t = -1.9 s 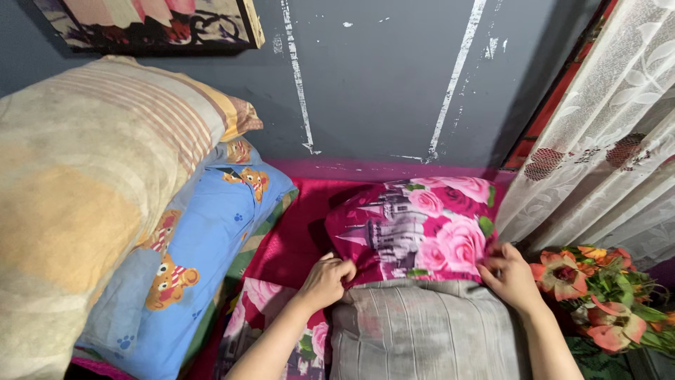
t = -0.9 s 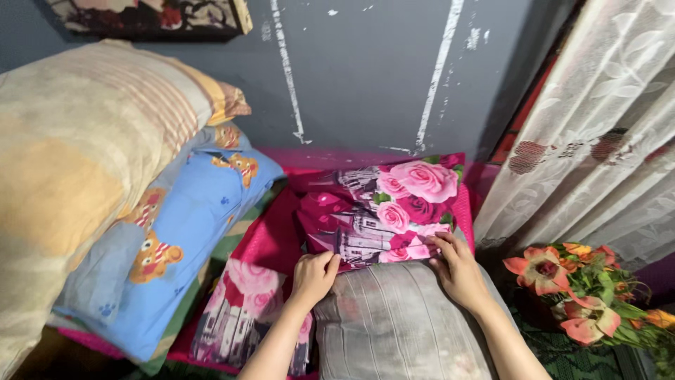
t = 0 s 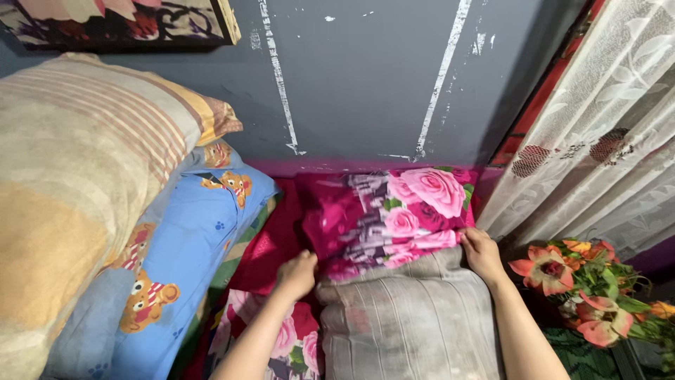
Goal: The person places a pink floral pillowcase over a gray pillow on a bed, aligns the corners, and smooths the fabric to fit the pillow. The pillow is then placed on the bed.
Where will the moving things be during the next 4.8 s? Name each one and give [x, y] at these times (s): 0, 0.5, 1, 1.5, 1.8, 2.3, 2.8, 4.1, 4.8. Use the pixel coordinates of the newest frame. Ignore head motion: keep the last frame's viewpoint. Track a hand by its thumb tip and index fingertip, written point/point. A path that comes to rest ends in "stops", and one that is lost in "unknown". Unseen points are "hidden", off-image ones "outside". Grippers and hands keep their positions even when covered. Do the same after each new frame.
gray pillow: [407, 319] [403, 319] [401, 305] [401, 319] [400, 320] [404, 319] [399, 303] [403, 306] [406, 310]
left hand: [310, 267]/[312, 263] [313, 264]/[313, 259] [334, 228]/[326, 218] [341, 263]/[336, 266] [345, 256]/[342, 259] [345, 256]/[342, 258] [307, 226]/[303, 220] [322, 245]/[323, 232] [339, 254]/[351, 243]
right hand: [460, 236]/[459, 233] [458, 240]/[457, 237] [455, 242]/[459, 225] [458, 245]/[455, 242] [444, 236]/[457, 223] [458, 227]/[462, 228] [447, 224]/[451, 211] [464, 249]/[462, 247] [457, 266]/[460, 258]

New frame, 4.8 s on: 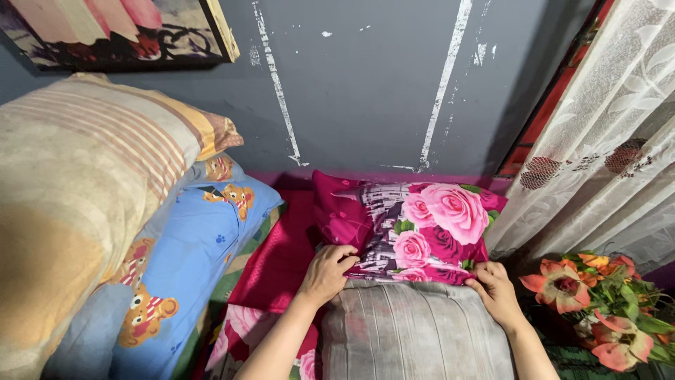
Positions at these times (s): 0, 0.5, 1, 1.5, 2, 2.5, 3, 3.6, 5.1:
pink floral pillowcase: [405, 230] [410, 232] [405, 230] [408, 238] [397, 233] [400, 216] [466, 139] [337, 183] [319, 251]
gray pillow: [413, 329] [412, 334] [417, 334] [419, 343] [420, 335] [431, 326] [508, 325] [362, 293] [373, 357]
left hand: [344, 270]/[355, 259] [370, 279]/[379, 270] [396, 300]/[389, 295] [383, 304]/[380, 295] [375, 295]/[372, 285] [421, 277]/[425, 256] [417, 264]/[411, 250] [282, 270]/[289, 264] [287, 279]/[301, 266]
right hand: [469, 283]/[472, 273] [444, 278]/[454, 248] [430, 287]/[433, 269] [430, 293]/[433, 289] [466, 276]/[486, 243] [471, 267]/[471, 259] [528, 259]/[544, 204] [355, 286]/[341, 277] [373, 292]/[355, 255]

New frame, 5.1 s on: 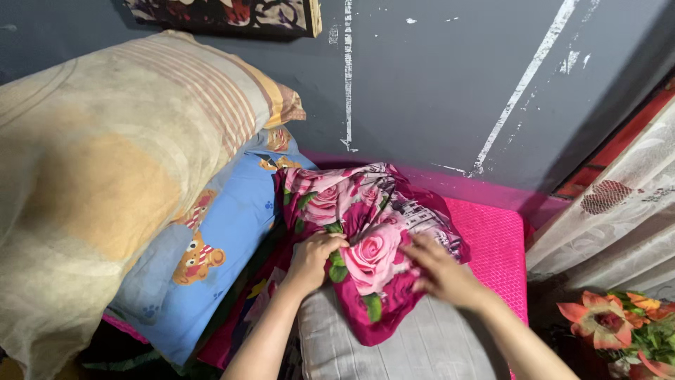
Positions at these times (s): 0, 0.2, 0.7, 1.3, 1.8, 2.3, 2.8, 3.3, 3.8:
pink floral pillowcase: [364, 232] [364, 233] [389, 254] [384, 255] [407, 262] [410, 264] [407, 263] [411, 264] [414, 272]
gray pillow: [401, 343] [400, 345] [348, 358] [386, 359] [378, 363] [386, 366] [374, 363] [391, 363] [372, 359]
left hand: [328, 252]/[344, 243] [338, 261]/[350, 249] [338, 283]/[342, 279] [324, 291]/[326, 288] [319, 293]/[340, 279] [350, 257]/[348, 252] [346, 273]/[341, 273] [351, 275]/[342, 267] [346, 282]/[335, 276]
right hand: [409, 283]/[399, 244] [427, 239]/[422, 223] [433, 360]/[431, 358] [449, 275]/[450, 269] [468, 303]/[468, 290] [463, 286]/[464, 280] [466, 312]/[460, 307] [494, 283]/[496, 279] [488, 309]/[485, 309]

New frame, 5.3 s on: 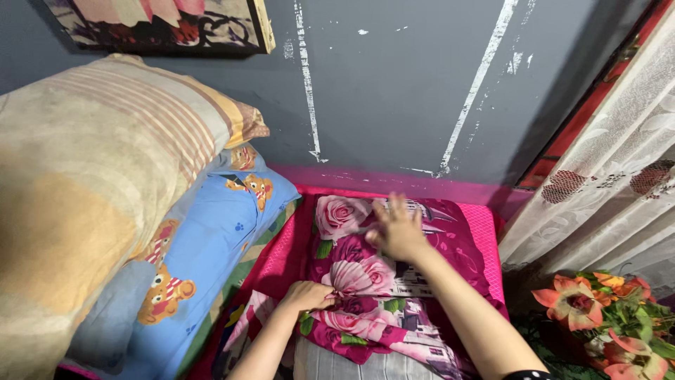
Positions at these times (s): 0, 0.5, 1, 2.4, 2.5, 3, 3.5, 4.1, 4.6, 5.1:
pink floral pillowcase: [395, 277] [393, 279] [396, 273] [407, 286] [409, 287] [414, 320] [417, 325] [414, 333] [411, 327] [417, 348]
gray pillow: [359, 368] [365, 370] [356, 360] outside outside outside outside outside outside outside
left hand: [336, 304]/[330, 297] [335, 303]/[332, 297] [336, 301]/[330, 295] [344, 343]/[343, 328] [341, 341]/[342, 336] outside outside/[354, 376] [397, 327]/[392, 294] [363, 358]/[356, 311] [340, 358]/[319, 313]
right hand: [372, 234]/[382, 201] [403, 234]/[416, 207] [384, 241]/[394, 211] outside/[486, 362] [497, 377]/[499, 367] outside outside/[452, 377] [456, 311]/[475, 272] outside/[416, 345] outside

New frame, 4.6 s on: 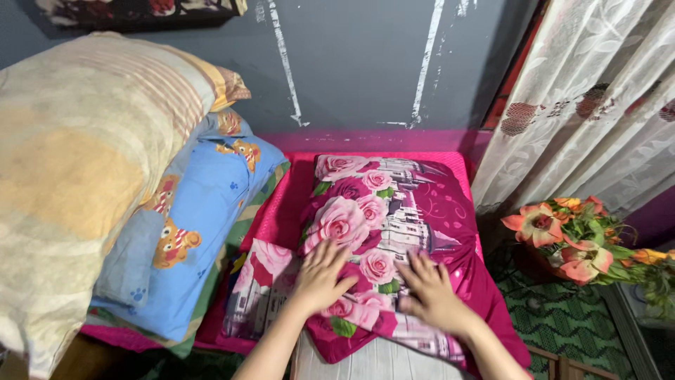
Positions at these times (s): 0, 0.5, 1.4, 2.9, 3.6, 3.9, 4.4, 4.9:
pink floral pillowcase: [392, 248] [398, 260] [442, 71] [453, 170] [466, 184] [460, 169] [392, 176] [389, 185]
gray pillow: [380, 361] [371, 372] [402, 224] [410, 261] [416, 275] [407, 259] [387, 268] [393, 280]
left hand: [353, 280]/[343, 243] [333, 280]/[311, 246] [497, 171]/[529, 104] [414, 259]/[416, 242] [418, 221]/[440, 201] [388, 173]/[403, 157] [323, 219]/[327, 212] [329, 240]/[335, 237]
right hand: [398, 303]/[398, 263] [351, 379]/[337, 315] [422, 226]/[427, 218] [459, 197]/[458, 190] [459, 244]/[455, 245] [481, 231]/[474, 236] [437, 242]/[444, 241] [474, 247]/[472, 240]

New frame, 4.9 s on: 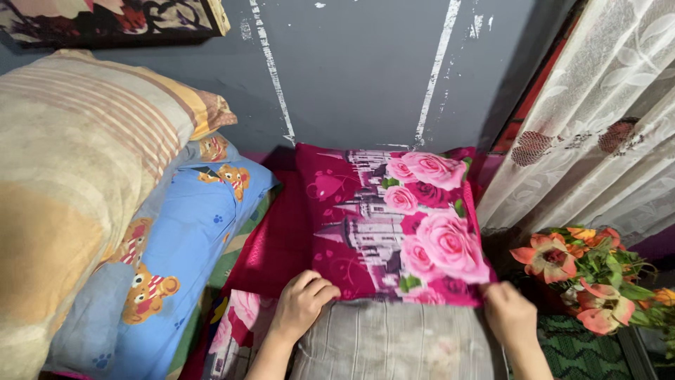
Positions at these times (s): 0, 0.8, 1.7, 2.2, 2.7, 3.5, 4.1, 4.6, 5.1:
pink floral pillowcase: [392, 225] [394, 227] [400, 211] [394, 213] [381, 225] [395, 229] [400, 232] [397, 230] [383, 219]
gray pillow: [395, 338] [395, 331] [390, 336] [388, 333] [391, 348] [388, 359] [394, 356] [378, 351] [396, 320]
left hand: [324, 293]/[331, 290] [322, 280]/[326, 279] [321, 254]/[325, 242] [318, 239]/[318, 231] [303, 288]/[315, 280] [324, 303]/[303, 290] [316, 291]/[302, 285] [297, 353]/[270, 319] [318, 318]/[304, 291]
right hand: [486, 295]/[485, 288] [484, 306]/[479, 289] [487, 293]/[481, 286] outside/[393, 330] [367, 346]/[360, 305] [483, 324]/[481, 325] [493, 324]/[490, 320] [453, 360]/[465, 326] [385, 355]/[365, 325]

